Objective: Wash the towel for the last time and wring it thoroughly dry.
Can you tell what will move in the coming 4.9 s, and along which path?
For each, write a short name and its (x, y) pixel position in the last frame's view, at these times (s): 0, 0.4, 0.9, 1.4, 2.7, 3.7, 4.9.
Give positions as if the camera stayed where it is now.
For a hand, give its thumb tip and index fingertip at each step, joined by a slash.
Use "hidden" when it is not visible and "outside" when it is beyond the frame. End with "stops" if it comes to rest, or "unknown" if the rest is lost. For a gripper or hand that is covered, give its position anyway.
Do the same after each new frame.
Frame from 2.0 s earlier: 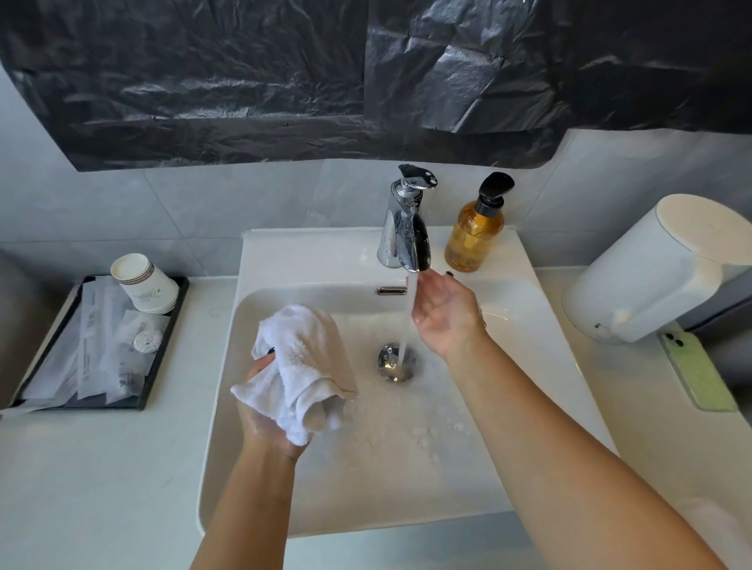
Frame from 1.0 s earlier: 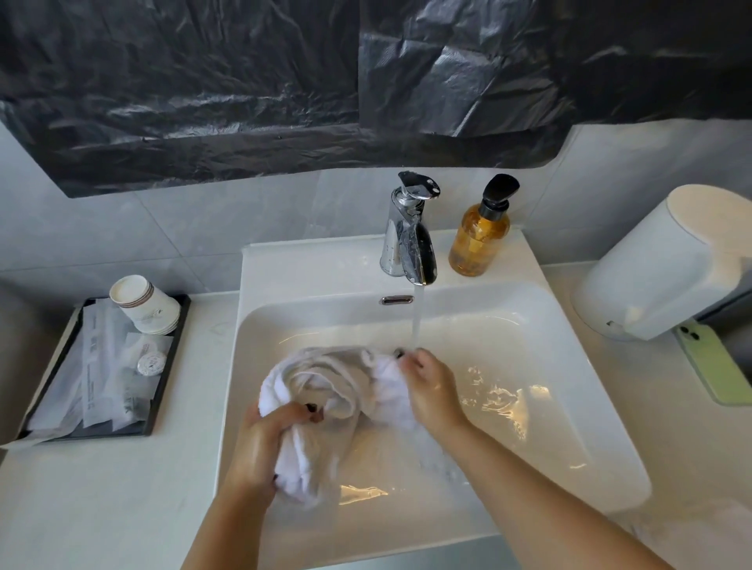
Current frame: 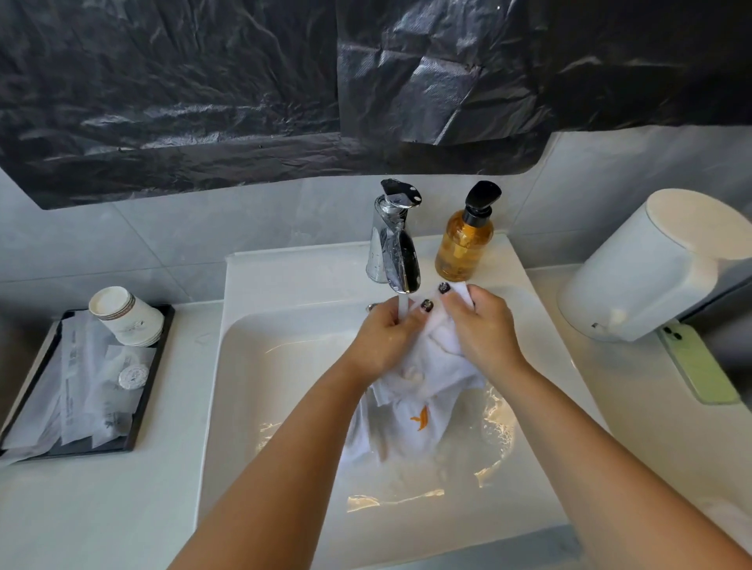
white towel: (417, 382) (404, 391) (394, 399) (403, 395) (405, 403) (400, 417) (393, 412)
left hand: (424, 306)/(417, 327) (376, 291)/(383, 305) (388, 343)/(392, 341) (392, 349)/(371, 350) (392, 312)/(409, 322) (389, 298)/(400, 314) (379, 326)/(393, 341)
right hand: (445, 291)/(456, 318) (412, 330)/(420, 349) (402, 322)/(395, 319) (391, 324)/(407, 313) (408, 309)/(401, 321) (384, 311)/(379, 331) (389, 302)/(394, 326)

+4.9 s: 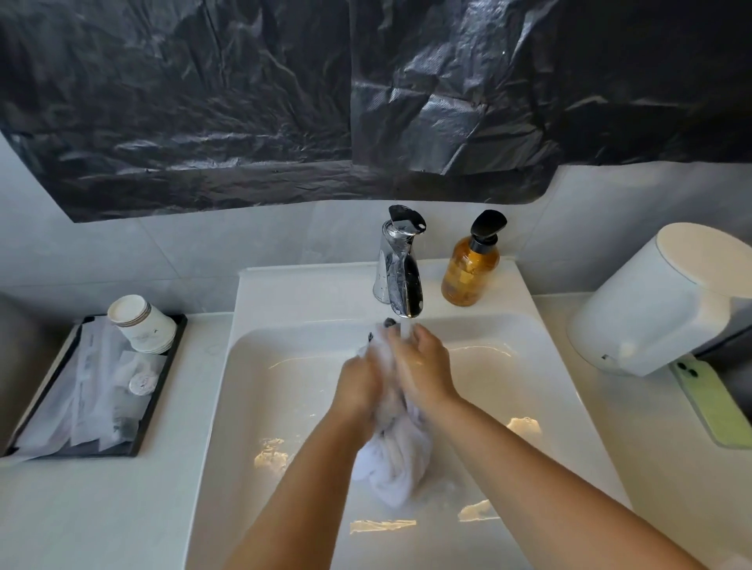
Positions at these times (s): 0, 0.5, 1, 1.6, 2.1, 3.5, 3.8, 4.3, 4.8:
white towel: (392, 435) (396, 432) (403, 415) (401, 418) (425, 392) (405, 344) (388, 408) (378, 450) (372, 427)
left hand: (383, 347)/(396, 363) (380, 354)/(397, 368) (359, 355)/(356, 347) (390, 206)/(425, 212) (306, 323)/(331, 309) (456, 381)/(448, 329) (411, 405)/(421, 361) (398, 437)/(411, 428) (404, 402)/(392, 374)
right hand: (394, 324)/(398, 348) (415, 336)/(426, 362) (421, 263)/(460, 294) (356, 463)/(389, 324) (417, 325)/(409, 316) (429, 256)/(413, 242) (446, 374)/(443, 313) (395, 411)/(446, 345) (413, 402)/(425, 381)

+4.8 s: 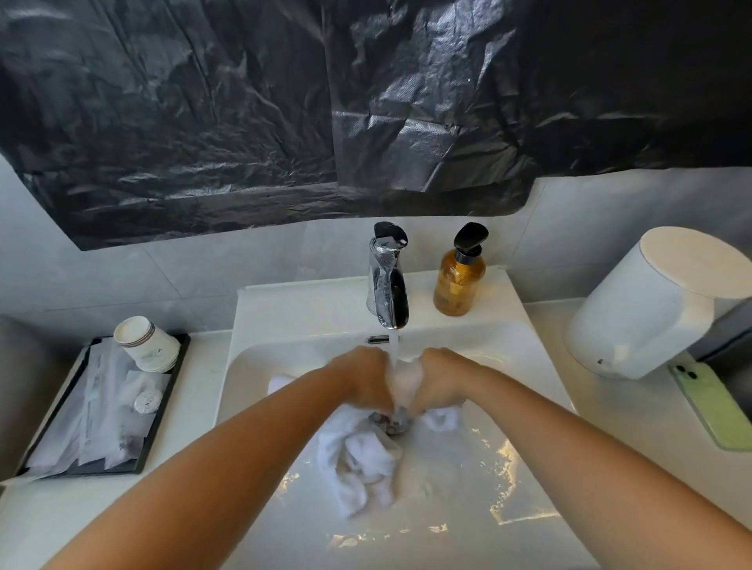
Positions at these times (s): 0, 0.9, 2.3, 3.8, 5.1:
white towel: (367, 437) (350, 428) (359, 438) (358, 388) (386, 387)
left hand: (397, 412)/(385, 385) (392, 415)/(392, 419) (389, 403)/(378, 382) (374, 354)/(360, 351) (436, 415)/(429, 406)
right hand: (407, 412)/(418, 391) (401, 383)/(411, 317) (400, 406)/(408, 378) (360, 459)/(379, 372) (346, 379)/(343, 365)

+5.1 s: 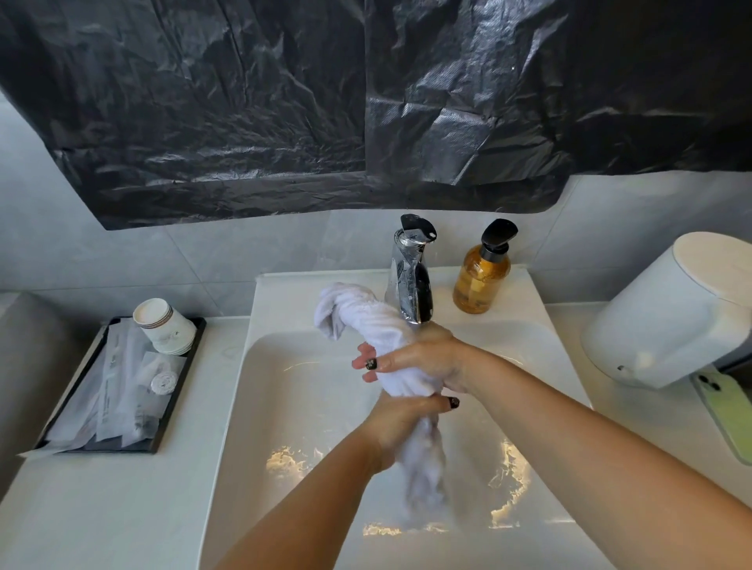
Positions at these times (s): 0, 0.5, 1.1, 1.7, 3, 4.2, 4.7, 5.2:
white towel: (405, 382) (395, 371) (378, 371) (391, 367) (353, 397) (407, 467) (393, 370) (401, 359)
left hand: (456, 413)/(447, 403) (443, 380)/(432, 377) (426, 329)/(444, 393) (377, 386)/(360, 335) (353, 247)/(372, 263) (407, 382)/(434, 400) (284, 232)/(282, 248) (250, 243)/(249, 237)
right hand: (366, 372)/(361, 358) (368, 364)/(390, 340) (435, 343)/(411, 351) (403, 330)/(401, 335) (363, 416)/(366, 389) (438, 367)/(390, 403) (549, 277)/(546, 277) (631, 233)/(611, 239)

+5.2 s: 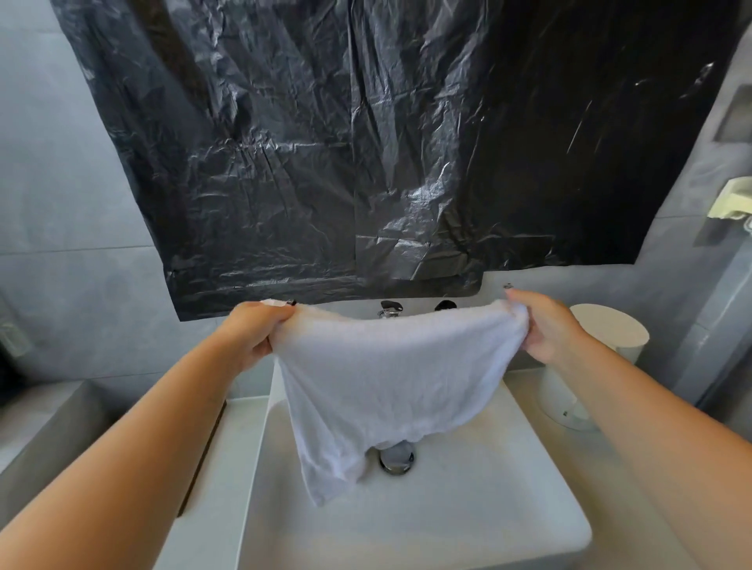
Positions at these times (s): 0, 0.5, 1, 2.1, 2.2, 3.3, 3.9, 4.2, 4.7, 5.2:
white towel: (385, 378) (379, 446) (373, 460) (408, 389) (406, 395) (401, 461) (389, 442) (399, 411) (398, 389) (398, 464)
left hand: (296, 311)/(294, 309) (341, 302)/(352, 315) (295, 346)/(297, 341) (276, 290)/(275, 300) (280, 298)/(271, 322) (299, 413)/(300, 422) (313, 498)/(326, 477) (340, 395)/(325, 387) (321, 395)/(315, 391) (312, 490)/(313, 491)
right hand: (500, 294)/(498, 301) (424, 500)/(413, 504) (452, 448)/(440, 454) (526, 291)/(546, 293) (513, 301)/(535, 299) (491, 401)/(497, 414) (479, 479)/(465, 471) (469, 371)/(475, 380) (484, 384)/(482, 377) (486, 478)/(478, 471)

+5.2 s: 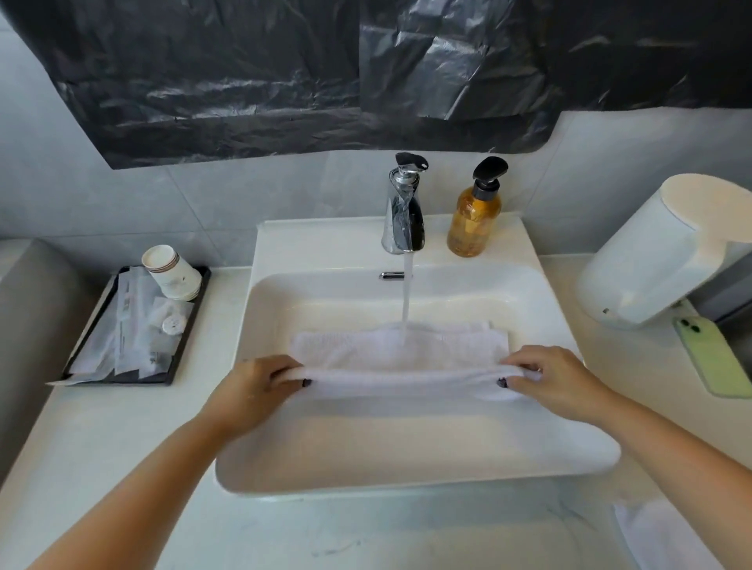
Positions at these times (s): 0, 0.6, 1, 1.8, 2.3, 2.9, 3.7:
white towel: (402, 364) (399, 355) (411, 336) (407, 367) (414, 339) (406, 332) (416, 336)
left hand: (301, 383)/(302, 385) (370, 371)/(367, 330) (401, 331)/(396, 303) (419, 310)/(432, 314) (432, 346)/(435, 349) (427, 345)/(416, 336) (450, 345)/(435, 330)
right hand: (505, 386)/(497, 379) (426, 399)/(419, 339) (436, 310)/(421, 302) (409, 294)/(385, 288) (406, 272)/(386, 270) (385, 296)/(393, 282) (380, 297)/(384, 284)

